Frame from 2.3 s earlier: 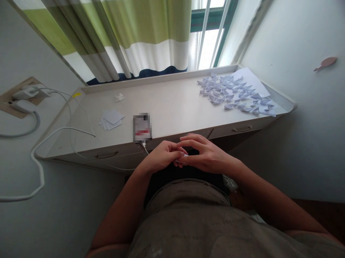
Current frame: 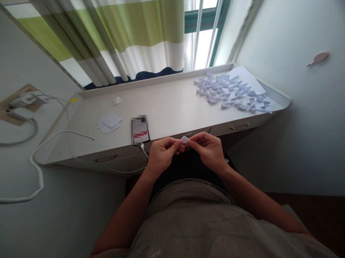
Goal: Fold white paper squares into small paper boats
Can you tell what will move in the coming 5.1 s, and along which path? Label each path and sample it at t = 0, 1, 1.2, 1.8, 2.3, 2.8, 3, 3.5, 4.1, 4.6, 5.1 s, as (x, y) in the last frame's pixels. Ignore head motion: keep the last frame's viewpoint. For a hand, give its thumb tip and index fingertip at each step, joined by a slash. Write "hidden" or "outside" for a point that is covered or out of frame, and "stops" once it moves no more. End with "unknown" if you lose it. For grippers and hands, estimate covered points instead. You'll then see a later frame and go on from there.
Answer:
small white paper boat: (184, 140) (182, 136) (184, 136) (187, 139) (186, 137) (187, 137) (187, 136) (182, 134) (185, 140) (188, 137) (190, 132)
left hand: (185, 140)/(183, 144) (188, 137)/(181, 140) (188, 140)/(187, 138) (191, 143)/(188, 138) (189, 139)/(185, 135) (188, 138)/(188, 136) (186, 137)/(187, 132) (185, 135)/(178, 131) (190, 142)/(185, 136) (192, 137)/(189, 137) (188, 134)/(188, 130)
right hand: (185, 142)/(189, 142) (185, 137)/(184, 135) (184, 136)/(185, 135) (188, 139)/(183, 135) (187, 138)/(182, 133) (189, 138)/(184, 135) (189, 138)/(184, 135) (188, 143)/(178, 138) (186, 140)/(185, 145) (189, 136)/(188, 144) (195, 127)/(196, 130)

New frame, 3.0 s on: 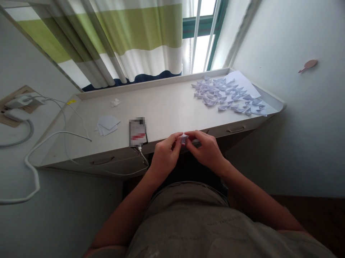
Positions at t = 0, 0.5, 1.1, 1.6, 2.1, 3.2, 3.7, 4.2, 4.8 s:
left hand: (183, 140)/(185, 135) (182, 138)/(175, 134) (187, 144)/(183, 138) (189, 140)/(186, 139) (185, 137)/(185, 133) (186, 144)/(185, 143) (187, 145)/(187, 143) (185, 145)/(183, 140) (187, 143)/(182, 132)
right hand: (186, 140)/(181, 138) (185, 145)/(175, 140) (183, 142)/(182, 147) (185, 139)/(185, 146) (192, 130)/(193, 133) (190, 143)/(186, 145) (189, 145)/(186, 139) (191, 145)/(191, 145) (185, 144)/(188, 137)

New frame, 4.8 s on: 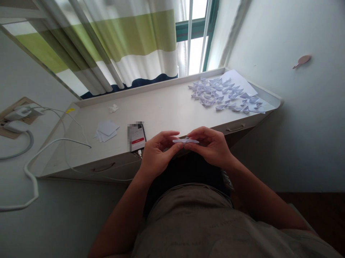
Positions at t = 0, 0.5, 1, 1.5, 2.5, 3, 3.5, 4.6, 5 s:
small white paper boat: (185, 141) (185, 143) (185, 145) (184, 148) (186, 142) (184, 147) (186, 150) (194, 113) (197, 109)
left hand: (186, 146)/(180, 134) (187, 146)/(184, 142) (185, 149)/(188, 145) (184, 146)/(185, 144) (187, 150)/(184, 148) (189, 146)/(183, 139) (189, 148)/(187, 158) (198, 111)/(194, 110) (200, 108)/(198, 111)
right hand: (183, 147)/(186, 139) (186, 146)/(184, 144) (189, 151)/(187, 151) (184, 147)/(184, 149) (189, 147)/(190, 145) (186, 147)/(190, 143) (185, 149)/(186, 150) (194, 110)/(192, 109) (198, 106)/(195, 108)

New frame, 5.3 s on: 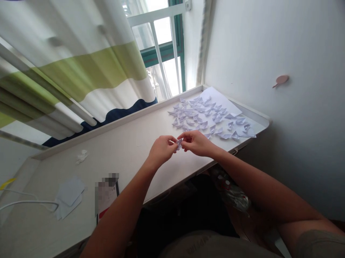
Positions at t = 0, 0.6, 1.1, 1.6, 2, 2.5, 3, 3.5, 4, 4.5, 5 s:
small white paper boat: (179, 144) (177, 127) (176, 135) (175, 133) (178, 130) (180, 129) hidden hidden hidden hidden hidden
white paper square: (71, 191) (71, 191) (71, 191) (71, 191) (71, 191) (71, 191) (71, 191) (71, 191) (69, 192) (76, 189) (73, 176)
left hand: (179, 145)/(179, 147) (175, 131)/(174, 129) (170, 134)/(173, 135) (173, 136)/(176, 134) (178, 133)/(178, 135) (180, 133)/(179, 127) (142, 138)/(141, 140) (75, 204)/(73, 194) (66, 200)/(74, 198) (75, 194)/(77, 198) (70, 182)/(76, 184)
right hand: (180, 144)/(177, 144) (180, 128)/(183, 131) (180, 135)/(175, 133) (179, 137)/(176, 135) (181, 134)/(179, 134) (186, 130)/(185, 130) (158, 140)/(156, 138) (87, 193)/(79, 192) (81, 183)/(81, 187) (102, 180)/(96, 179) (104, 185)/(97, 182)

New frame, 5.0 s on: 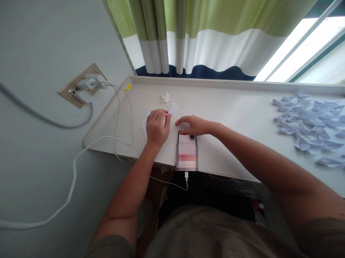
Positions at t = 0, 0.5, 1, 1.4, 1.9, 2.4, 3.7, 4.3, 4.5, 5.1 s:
white paper square: (172, 111) (174, 115) (174, 114) (173, 114) (192, 114) (225, 107) (226, 123) (227, 130) (227, 130) (230, 124)
left hand: (169, 115)/(169, 119) (173, 118)/(173, 124) (174, 119)/(173, 125) (172, 118)/(172, 123) (185, 110)/(182, 112) (221, 110)/(215, 111) (226, 120)/(218, 120) (226, 126)/(220, 124) stops
right hand: (180, 133)/(174, 127) (181, 132)/(175, 127) (182, 131)/(175, 127) (182, 128)/(178, 127) (192, 118)/(189, 114) (227, 106)/(223, 107) (226, 118)/(222, 122) (229, 121)/(224, 125) (228, 123)/(223, 127) (232, 118)/(224, 121)

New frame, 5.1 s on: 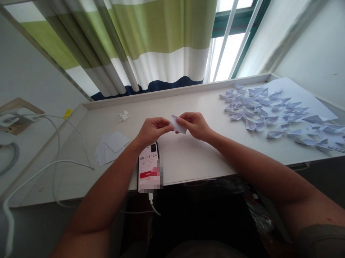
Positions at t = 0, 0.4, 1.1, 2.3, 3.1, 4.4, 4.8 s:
right hand: (176, 118)/(177, 123) (175, 120)/(182, 130) (176, 119)/(178, 127) (176, 123)/(177, 127) (176, 121)/(185, 125) (177, 126)/(174, 127) (179, 121)/(177, 125)

